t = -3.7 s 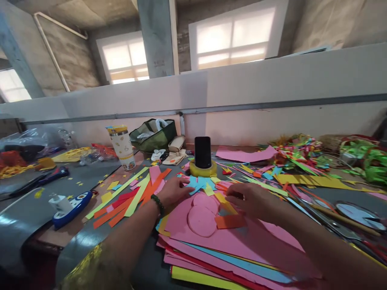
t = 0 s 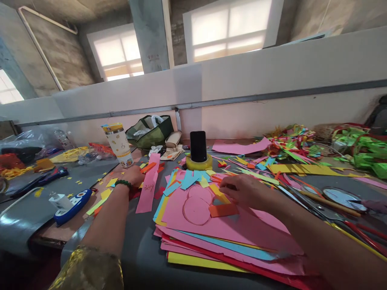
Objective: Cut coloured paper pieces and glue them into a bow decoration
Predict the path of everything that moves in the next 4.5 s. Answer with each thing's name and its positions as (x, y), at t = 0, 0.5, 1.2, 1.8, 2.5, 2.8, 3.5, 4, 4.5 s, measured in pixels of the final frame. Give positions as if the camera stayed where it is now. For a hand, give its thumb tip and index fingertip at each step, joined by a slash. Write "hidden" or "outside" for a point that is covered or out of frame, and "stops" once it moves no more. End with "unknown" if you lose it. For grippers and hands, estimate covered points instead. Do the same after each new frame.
orange paper strip: (140, 173) (137, 172) (135, 156) (216, 171) (231, 165) (220, 184) (232, 217) (224, 215) (232, 206)
orange paper strip: hidden hidden hidden (170, 196) (222, 168) (219, 188) (232, 224) (216, 224) (216, 225)
left hand: (144, 173)/(142, 171) (139, 170)/(135, 173) (141, 155)/(140, 158) (223, 177)/(213, 172) (219, 181)/(212, 185) (177, 140)/(207, 169) (238, 188)/(242, 192) (237, 182)/(241, 193) (245, 192)/(248, 199)
right hand: (223, 187)/(224, 194) (222, 187)/(223, 194) (220, 182)/(225, 189) (234, 162)/(235, 155) (255, 150)/(256, 147) (251, 155)/(253, 158) (228, 178)/(230, 176) (229, 171)/(230, 172) (248, 155)/(248, 157)

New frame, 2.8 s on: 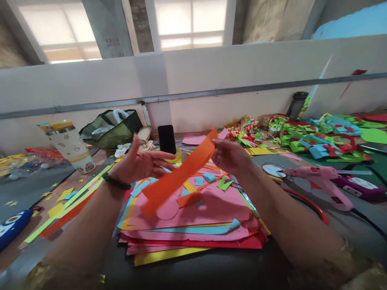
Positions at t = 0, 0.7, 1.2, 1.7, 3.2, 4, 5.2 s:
orange paper strip: (180, 175) (195, 204) (187, 204) (192, 195) (182, 148) (178, 157) (169, 159)
orange paper strip: (178, 179) (194, 210) (180, 213) (179, 215) (94, 203) stops
left hand: (138, 135)/(172, 161) (200, 175)/(204, 178) (199, 170)/(203, 179) (205, 178)/(208, 183) (173, 163)/(172, 170) (174, 150)/(180, 166) (178, 154)/(178, 164)
right hand: (208, 144)/(211, 146) (192, 167)/(194, 165) (192, 161)/(194, 161) (207, 143)/(208, 145) (217, 131)/(223, 134) (183, 173)/(179, 177) (177, 183)/(174, 188)

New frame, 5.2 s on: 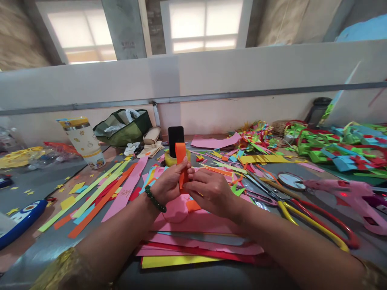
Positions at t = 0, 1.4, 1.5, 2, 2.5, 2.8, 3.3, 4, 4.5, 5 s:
orange paper strip: (181, 161) (179, 161) (181, 163) (200, 174) (203, 171) (203, 172) (203, 169) (209, 179) (211, 185) (212, 190)
left hand: (189, 156)/(190, 167) (188, 157)/(188, 164) (191, 159)/(190, 166) (200, 164)/(215, 184) (200, 174)/(209, 183) (202, 176)/(208, 185) (203, 175)/(205, 178) (197, 163)/(199, 161) (194, 165)/(195, 158) (195, 166)/(199, 159)
right hand: (188, 186)/(184, 191) (184, 195)/(184, 191) (190, 179)/(193, 173) (208, 161)/(208, 151) (209, 160)/(210, 151) (208, 162)/(208, 152) (212, 160)/(213, 152) (201, 180)/(204, 186) (196, 177)/(199, 183) (195, 179)/(199, 186)

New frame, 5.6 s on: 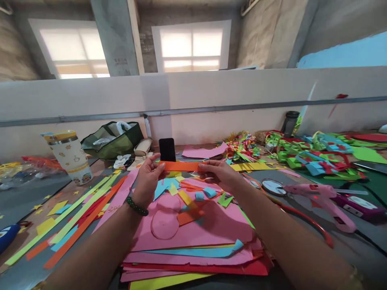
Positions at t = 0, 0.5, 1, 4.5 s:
orange paper strip: (181, 167) (184, 187) (178, 195) (180, 183)
left hand: (168, 163)/(161, 155) (194, 189)/(194, 197) (190, 183)/(193, 195) (183, 171)/(191, 173)
right hand: (197, 167)/(200, 169) (191, 185)/(193, 188) (220, 167)/(223, 174) (186, 198)/(183, 202)

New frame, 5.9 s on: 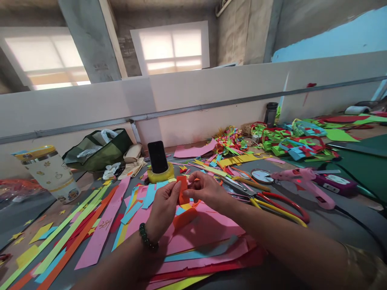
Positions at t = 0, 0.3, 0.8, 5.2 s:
orange paper strip: (183, 190) (183, 190) (183, 190) (174, 184)
scissors with red and yellow handles: (259, 197) (259, 197) (259, 197) (266, 201)
left hand: (185, 182)/(189, 193) (186, 183)/(191, 194) (184, 183)/(191, 190) (179, 182)/(182, 189)
right hand: (184, 193)/(190, 183) (183, 193)/(191, 183) (182, 190)/(192, 184) (268, 190)/(258, 185)

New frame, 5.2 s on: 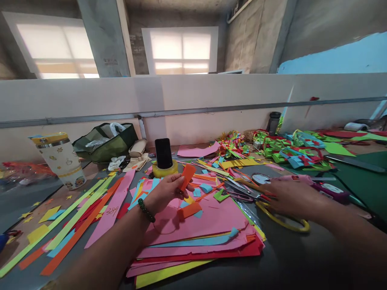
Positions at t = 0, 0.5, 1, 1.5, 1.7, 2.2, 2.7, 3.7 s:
orange paper strip: (187, 176) (180, 174) (148, 174) (149, 189) (150, 191) (153, 187) (155, 182) (155, 182)
small folded orange paper piece: (189, 210) (189, 210) (189, 210) (189, 210) (189, 209) (194, 198) stops
left hand: (188, 176)/(189, 184) (181, 173)/(180, 179) (149, 179)/(145, 175) (150, 191)/(144, 189) (155, 192)/(150, 187) (169, 206)/(172, 195) (155, 193)/(144, 191) (147, 184)/(144, 188)
right hand: (268, 191)/(259, 187) (187, 171)/(183, 165) (188, 182)/(183, 184) (190, 184)/(187, 188) (190, 209)/(186, 201) (195, 197)/(201, 198) (196, 175)/(195, 178) (193, 183)/(192, 188)

